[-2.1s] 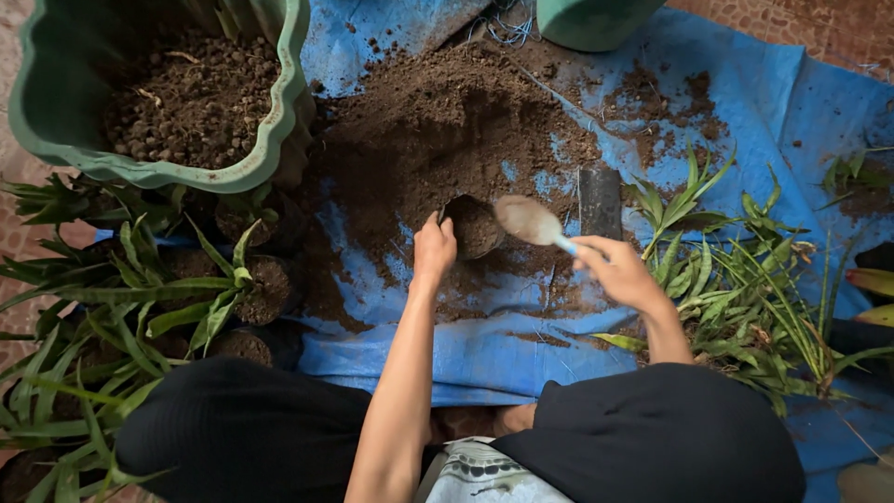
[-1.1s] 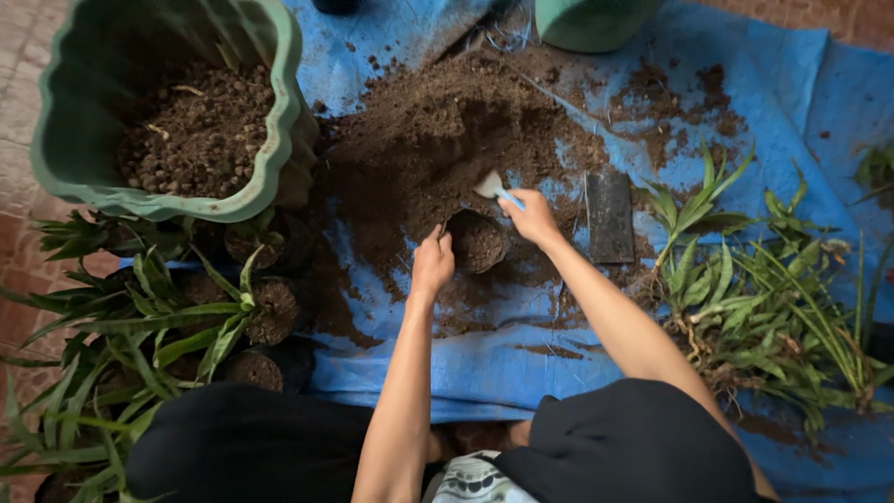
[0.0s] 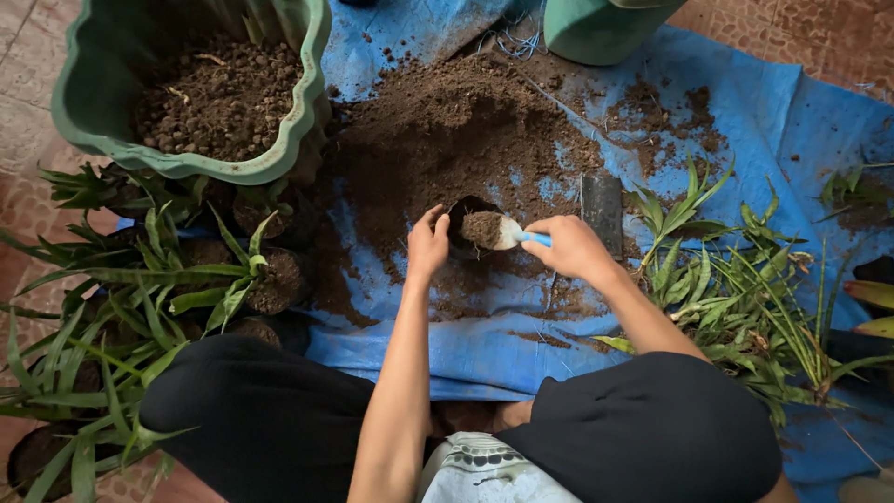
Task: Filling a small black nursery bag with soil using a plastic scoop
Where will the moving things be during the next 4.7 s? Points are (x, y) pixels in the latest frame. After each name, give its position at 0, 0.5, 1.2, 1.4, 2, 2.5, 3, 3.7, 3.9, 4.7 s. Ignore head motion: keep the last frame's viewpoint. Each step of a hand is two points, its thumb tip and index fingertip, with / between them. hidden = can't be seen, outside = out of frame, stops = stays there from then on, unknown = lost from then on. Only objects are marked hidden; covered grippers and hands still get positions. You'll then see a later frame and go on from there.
plastic scoop with light blue handle: (508, 233) (505, 211) (495, 222) (495, 223) (516, 206) (520, 209) (519, 209) (512, 211) (509, 215) (500, 221)
left hand: (444, 218)/(441, 208) (435, 212)/(444, 215) (486, 259)/(437, 215) (485, 256)/(437, 214) (446, 253)/(436, 214) (479, 236)/(474, 221) (479, 230)/(476, 224) (472, 219)/(465, 222) (459, 225)/(460, 203) (453, 228)/(442, 233)
right hand: (528, 246)/(527, 235) (516, 230)/(510, 216) (509, 238)/(501, 234) (511, 242)/(502, 236) (522, 207)/(519, 201) (532, 203)/(529, 198) (529, 206)/(526, 199) (529, 217)/(526, 202) (527, 221)/(519, 212) (507, 221)/(507, 215)

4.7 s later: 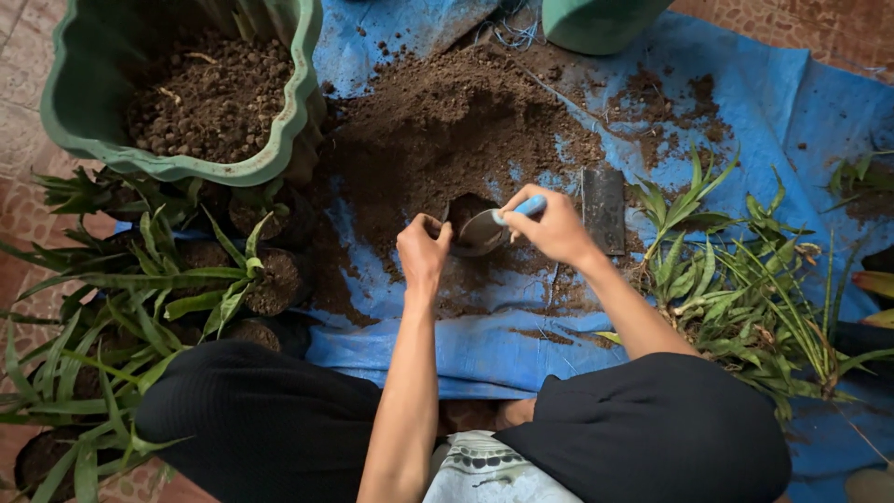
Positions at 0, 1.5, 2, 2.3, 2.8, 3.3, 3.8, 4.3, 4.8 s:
left hand: (450, 227)/(440, 232) (431, 198)/(446, 205) (436, 193)/(450, 201) (460, 203)/(452, 195) (452, 206)/(456, 198) (455, 200)/(454, 194) (458, 236)/(435, 215) (492, 263)/(433, 222) (490, 259)/(437, 219)
right hand: (504, 220)/(504, 213) (509, 240)/(511, 232) (505, 243)/(509, 235) (500, 252)/(507, 246) (497, 254)/(507, 247) (513, 248)/(520, 244) (519, 244)/(520, 233) (513, 207)/(519, 190) (502, 176)/(513, 177)

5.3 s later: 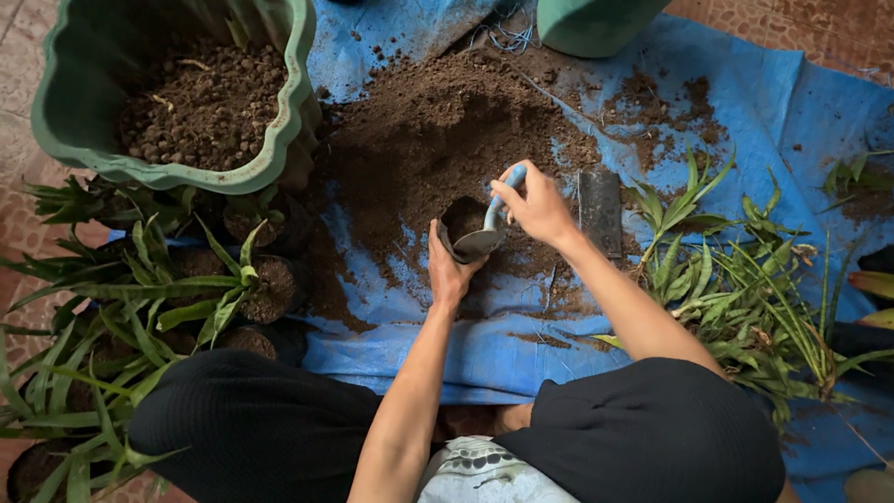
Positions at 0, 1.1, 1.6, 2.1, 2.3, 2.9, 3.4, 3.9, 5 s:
plastic scoop with light blue handle: (490, 222) (496, 220) (489, 225) (464, 232) (469, 225) (479, 242) (477, 245) (471, 241) (479, 241)
left hand: (488, 259)/(435, 218) (487, 254)/(433, 217) (487, 260)/(436, 220) (486, 256)/(435, 220) (486, 259)/(435, 222) (476, 259)/(437, 220) (472, 264)/(438, 223) (462, 260)/(437, 221) (464, 262)/(439, 224)
right hand: (492, 180)/(502, 185) (492, 183)/(503, 181) (472, 201)/(475, 191) (463, 230)/(458, 210) (471, 229)/(467, 212) (466, 275)/(458, 267) (468, 279)/(463, 280) stops

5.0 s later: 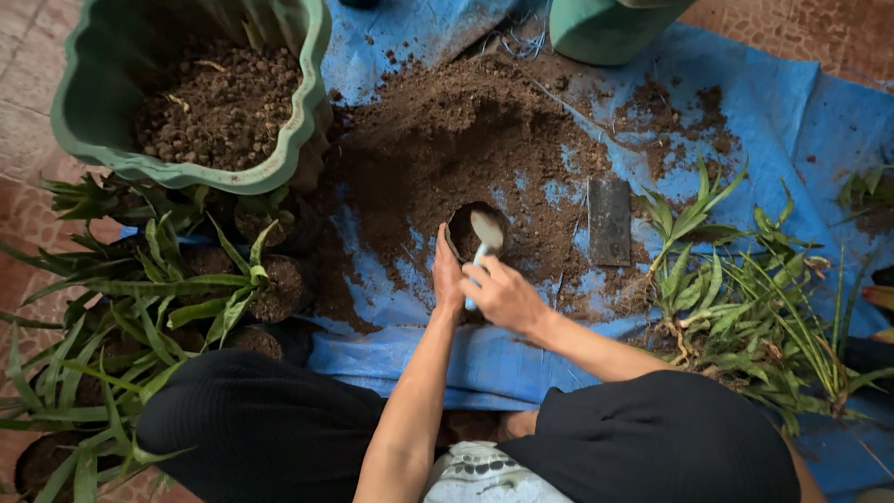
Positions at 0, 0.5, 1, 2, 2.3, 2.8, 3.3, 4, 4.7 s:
plastic scoop with light blue handle: (485, 243) (499, 223) (491, 230) (497, 233) (501, 234) (493, 240) (487, 222) (488, 233) (492, 232)
left hand: (469, 264)/(444, 225) (491, 262)/(442, 221) stops
right hand: (468, 281)/(464, 278) (505, 241)/(498, 238) (502, 252)/(496, 251) (530, 255)/(521, 263) (538, 252)/(525, 259) (519, 261)/(510, 265) (504, 245)/(495, 247) (511, 256)/(507, 234) (521, 248)/(511, 231)

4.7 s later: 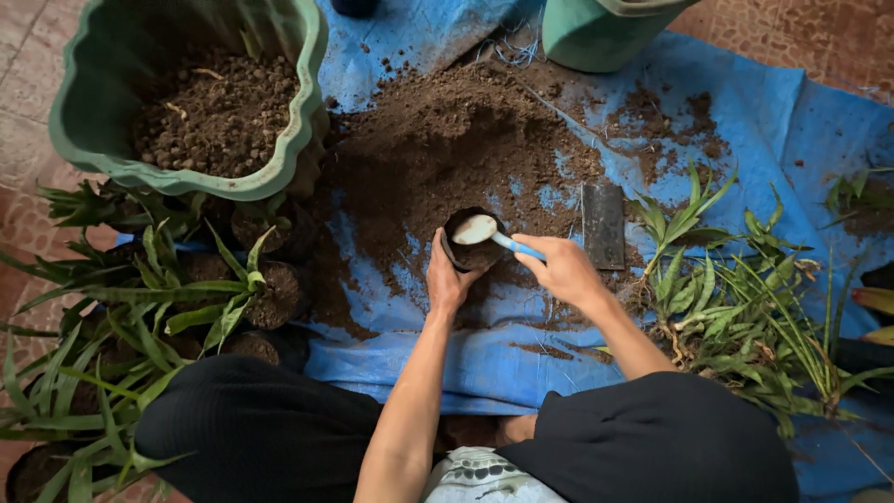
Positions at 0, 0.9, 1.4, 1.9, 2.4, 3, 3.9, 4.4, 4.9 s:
plastic scoop with light blue handle: (494, 236) (497, 246) (538, 233) (523, 208) (499, 180) (543, 241) (500, 224) (497, 240) (505, 235)
right hand: (523, 253)/(514, 236) (531, 264)/(519, 248) (566, 262)/(560, 254) (534, 225)/(537, 228) (506, 190)/(506, 193) (569, 248)/(566, 251) (510, 241)/(513, 235) (520, 253)/(518, 246) (526, 244)/(521, 239)

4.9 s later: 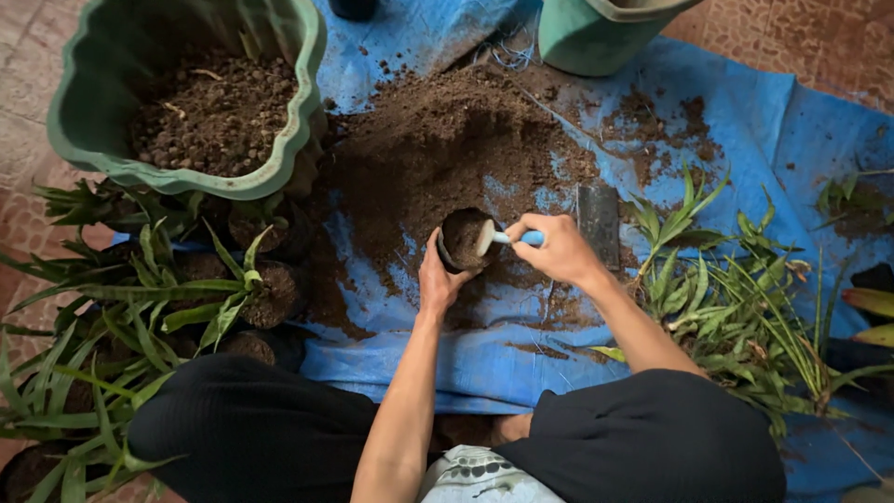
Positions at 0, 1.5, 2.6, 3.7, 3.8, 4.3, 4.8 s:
right hand: (517, 247)/(513, 242) (516, 243)/(508, 240) (491, 251)/(486, 249) (497, 269)/(489, 265) (507, 263)/(497, 260) (506, 263)/(495, 259) (499, 260)/(491, 257)

